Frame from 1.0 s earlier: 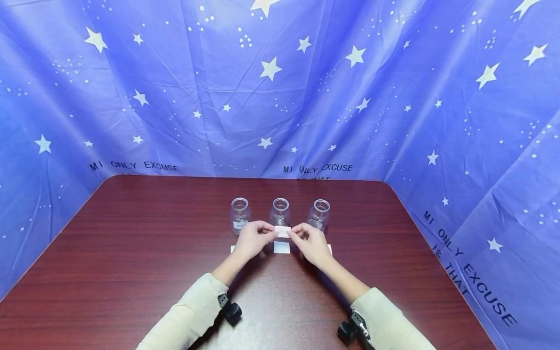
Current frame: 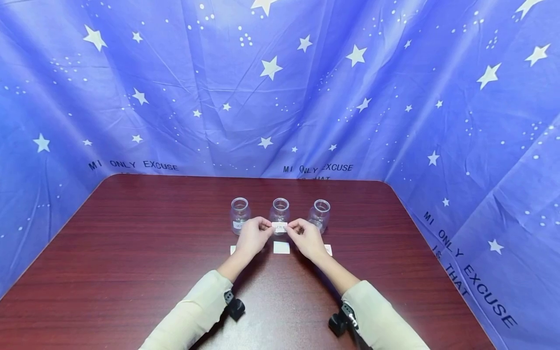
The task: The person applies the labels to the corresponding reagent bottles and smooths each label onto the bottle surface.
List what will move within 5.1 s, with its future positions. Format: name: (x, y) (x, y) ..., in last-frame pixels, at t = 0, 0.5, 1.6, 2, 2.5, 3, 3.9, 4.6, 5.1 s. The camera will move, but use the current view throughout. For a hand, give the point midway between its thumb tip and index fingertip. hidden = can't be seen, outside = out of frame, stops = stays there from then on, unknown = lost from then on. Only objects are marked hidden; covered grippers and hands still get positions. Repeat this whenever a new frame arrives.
left hand: (276, 229) (276, 228) (274, 220) (275, 220) (274, 218) (271, 221) (273, 227) (294, 241) (310, 247)
right hand: (291, 229) (290, 228) (288, 218) (291, 217) (291, 217) (291, 219) (291, 223) (307, 235) (326, 244)

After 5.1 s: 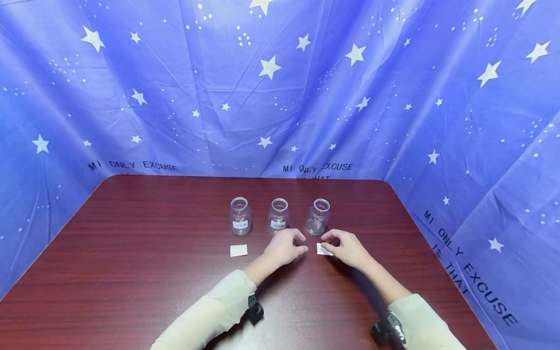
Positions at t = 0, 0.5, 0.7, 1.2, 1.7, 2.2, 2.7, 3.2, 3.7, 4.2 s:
white sticker label with writing: (325, 249) (329, 251) (330, 251) (329, 251) (328, 248) (325, 243) (318, 237) (314, 241) (314, 238) (316, 234)
left hand: (310, 247) (323, 253) (325, 252) (327, 253) (324, 250) (320, 248) (314, 245) stops
right hand: (326, 244) (335, 249) (335, 252) (334, 253) (332, 251) (329, 247) (325, 242) (318, 244) (321, 239) (327, 234)

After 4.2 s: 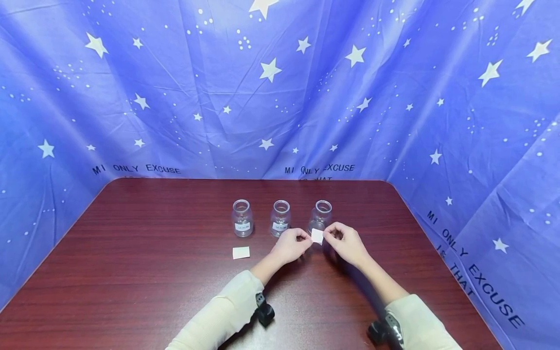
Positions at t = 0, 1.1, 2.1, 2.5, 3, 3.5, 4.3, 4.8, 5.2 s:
white sticker label with writing: (318, 235) (335, 227) (329, 231) (325, 234) (321, 237) (318, 236) (321, 232) stops
left hand: (315, 243) (318, 248) (316, 255) (316, 246) (323, 237) (318, 238) (319, 234) stops
right hand: (329, 236) (350, 228) (343, 232) (339, 234) (332, 238) (322, 243) (333, 232) stops

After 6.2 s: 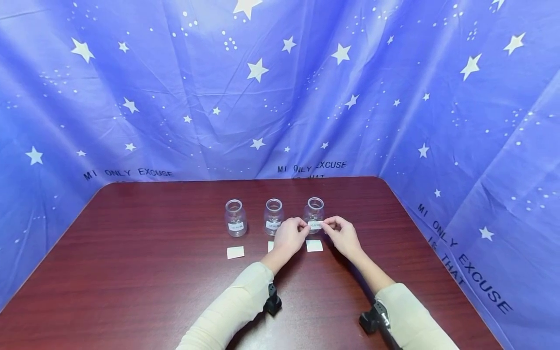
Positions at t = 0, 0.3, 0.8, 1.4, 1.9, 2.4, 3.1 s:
left hand: (313, 229) (313, 229) (311, 226) (311, 219) stops

